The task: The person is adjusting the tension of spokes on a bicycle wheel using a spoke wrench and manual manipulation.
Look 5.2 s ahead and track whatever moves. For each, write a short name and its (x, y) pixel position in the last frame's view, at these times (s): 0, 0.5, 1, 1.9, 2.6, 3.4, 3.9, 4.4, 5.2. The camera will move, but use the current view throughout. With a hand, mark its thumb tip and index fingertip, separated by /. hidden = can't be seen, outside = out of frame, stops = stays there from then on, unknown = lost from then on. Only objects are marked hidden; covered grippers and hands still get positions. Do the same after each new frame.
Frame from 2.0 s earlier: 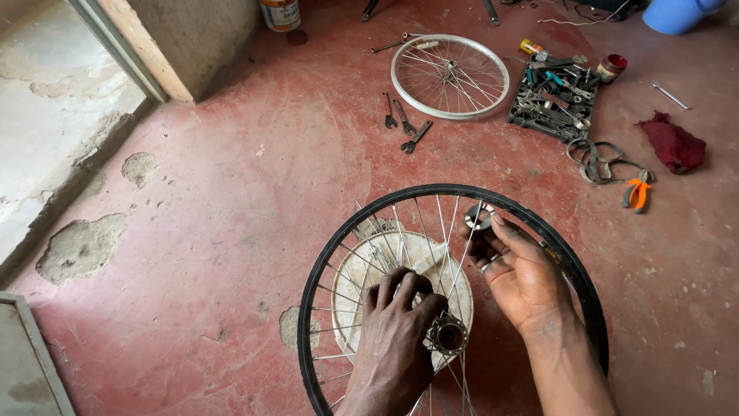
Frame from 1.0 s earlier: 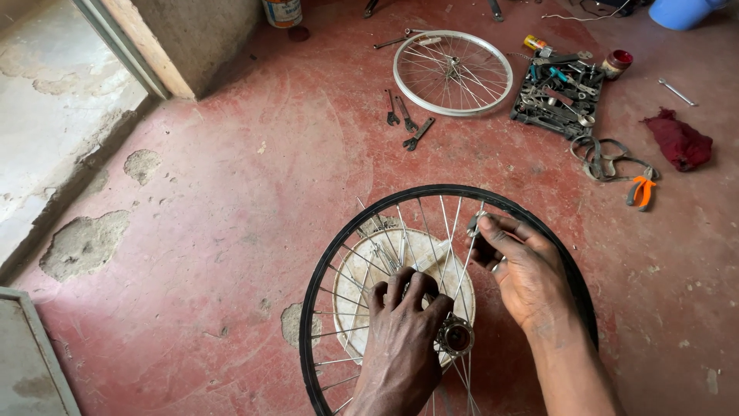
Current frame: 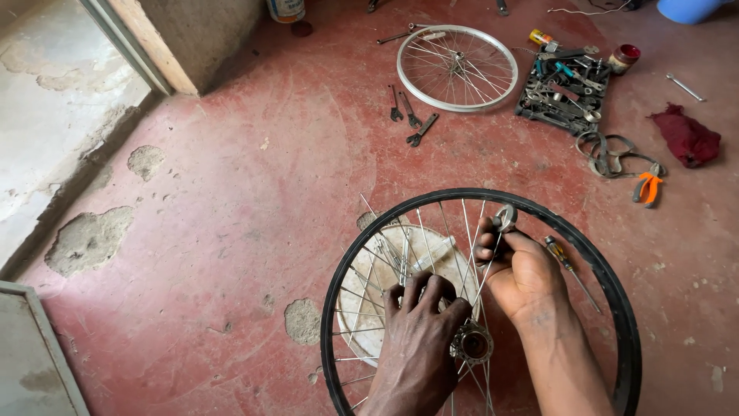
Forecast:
round metal spoke wrench: (506, 217) (499, 217) (515, 221) (501, 212) (491, 220) (491, 207) (487, 210) (490, 210) (498, 210)
left hand: (454, 353)/(462, 323) (454, 357)/(457, 322) (448, 345)/(459, 318) (452, 347)/(464, 319) (463, 347)/(462, 320) (456, 347)/(463, 316) (458, 343)/(461, 322) (471, 339)/(463, 315) (458, 344)/(467, 317)
right hand: (505, 231)/(496, 222) (497, 238)/(500, 224) (506, 207)/(498, 211) (539, 199)/(498, 209) (501, 199)/(493, 216) (509, 210)/(491, 208) (508, 207)/(482, 213) (521, 200)/(498, 209) (527, 203)/(502, 211)

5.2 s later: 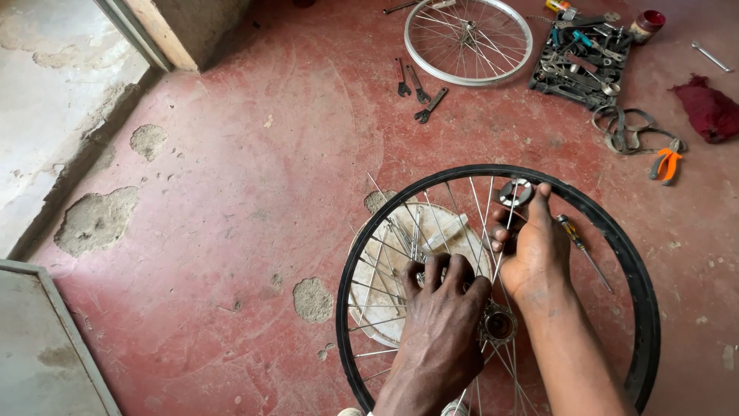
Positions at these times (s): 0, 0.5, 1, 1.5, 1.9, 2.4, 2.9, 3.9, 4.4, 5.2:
black-rimmed bicycle wheel: (498, 313) (499, 312) (500, 314) (491, 312) (494, 315) (491, 311) (478, 311) (486, 311) (492, 312) (492, 308)
right hand: (548, 185)/(521, 194) (528, 178)/(513, 197) (571, 189)/(514, 194) (522, 186)/(507, 218) (545, 190)/(520, 197) (546, 184)/(526, 188) (512, 192)/(499, 194) (515, 191)/(503, 192) (521, 181)/(512, 193) (536, 182)/(509, 184)

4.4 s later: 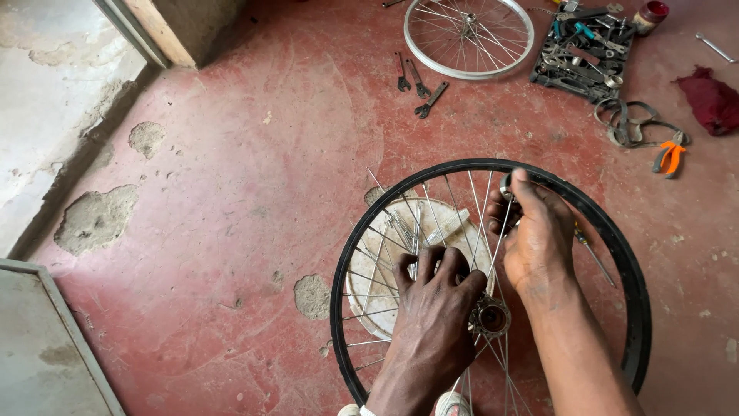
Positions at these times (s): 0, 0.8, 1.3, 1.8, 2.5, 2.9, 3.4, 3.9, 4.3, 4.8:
right hand: (520, 173)/(511, 186) (535, 174)/(508, 177) (522, 168)/(509, 181) (517, 200)/(516, 186) (524, 175)/(501, 187) (546, 175)/(515, 186) (535, 166)/(519, 189) (515, 201)/(514, 192) (517, 173)/(499, 185) (501, 182)/(495, 207)

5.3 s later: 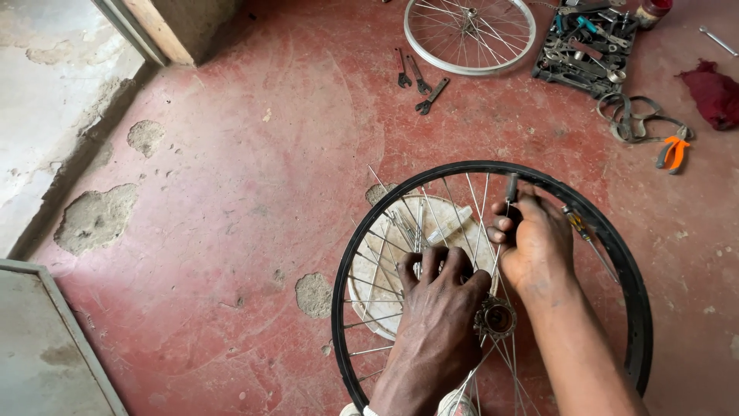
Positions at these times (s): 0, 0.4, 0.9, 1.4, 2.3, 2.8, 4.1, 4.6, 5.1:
black-rimmed bicycle wheel: (493, 309) (493, 305) (493, 305) (493, 302) (498, 305) (496, 306) (492, 303) (499, 293) (489, 274)
round metal spoke wrench: (512, 187) (512, 183) (520, 183) (513, 182) (513, 184) (513, 187) (510, 180) (535, 169) (508, 180)
left hand: (468, 320)/(479, 306) (466, 320)/(478, 302) (472, 323)/(479, 301) (472, 320)/(477, 296) (478, 324)/(481, 299) (472, 317)/(480, 300) (468, 318)/(475, 298) (459, 309)/(479, 286) (446, 289)/(464, 272)
right hand: (525, 189)/(521, 186) (526, 190)/(513, 180) (525, 198)/(520, 188) (497, 178)/(498, 182) (539, 174)/(514, 182) (526, 171)/(507, 179) (496, 178)/(495, 184) (553, 167)/(528, 177) (513, 190)/(493, 175)

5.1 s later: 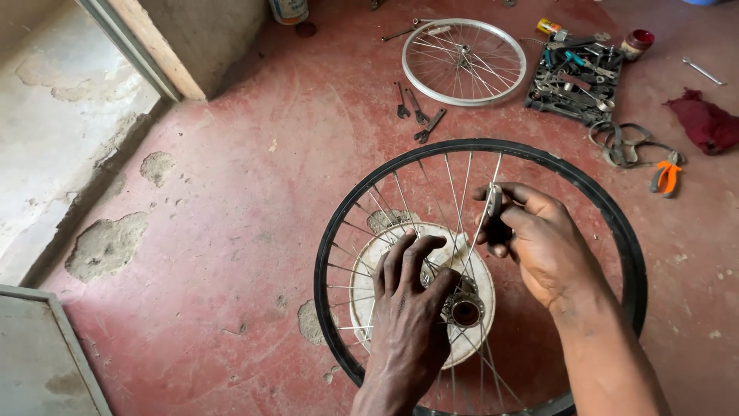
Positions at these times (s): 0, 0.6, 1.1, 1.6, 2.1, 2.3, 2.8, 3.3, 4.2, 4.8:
black-rimmed bicycle wheel: (478, 291) (472, 284) (487, 271) (483, 261) (472, 265) (450, 255) (456, 270) (465, 274) (377, 275) (327, 278)
round metal spoke wrench: (493, 201) (548, 167) (681, 180) hidden hidden hidden (652, 210) (593, 238) (474, 268) (458, 266)
left hand: (437, 306)/(454, 289) (432, 306)/(457, 283) (453, 290)/(462, 278) (413, 281)/(428, 249) (451, 176)/(448, 159) (434, 182)/(421, 151) (435, 202)/(448, 177) (482, 228)/(500, 200) (358, 213)/(369, 201) (293, 223)/(289, 191)
right hand: (498, 211)/(479, 196) (564, 180)/(539, 169) (647, 167)/(638, 155) (568, 206)/(566, 213) (509, 229)/(576, 271) (489, 253)/(526, 269) (535, 168)/(525, 147) (528, 234)/(498, 187) (453, 273)/(451, 270) (432, 268)/(438, 270)

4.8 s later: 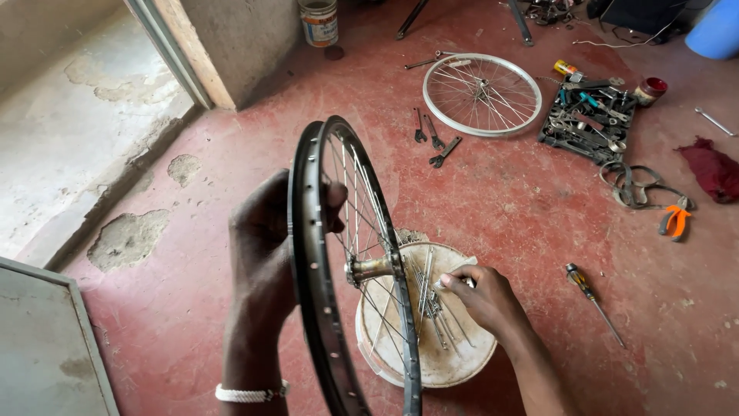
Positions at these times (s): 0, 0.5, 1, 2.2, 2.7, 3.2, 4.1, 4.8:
black-rimmed bicycle wheel: (360, 268) (306, 273) (380, 222) (456, 315) (450, 315) (469, 336) (468, 326) (455, 317)
round metal spoke wrench: (469, 282) hidden hidden (540, 259) (522, 256) (527, 258) (537, 262) hidden
left hand: (336, 217)/(334, 190) (194, 197)/(250, 202) (332, 183)/(315, 111) (469, 337)/(460, 282) (469, 339)/(467, 285) (493, 358)/(475, 292) (484, 342)/(478, 288) (481, 338)/(479, 286)
right hand: (444, 281)/(449, 284) (400, 289)/(399, 300) (410, 265)/(424, 296) (503, 250)/(504, 247) (491, 249)/(490, 251) (483, 268)/(485, 268) (528, 221)/(519, 254) (519, 224)/(504, 275)

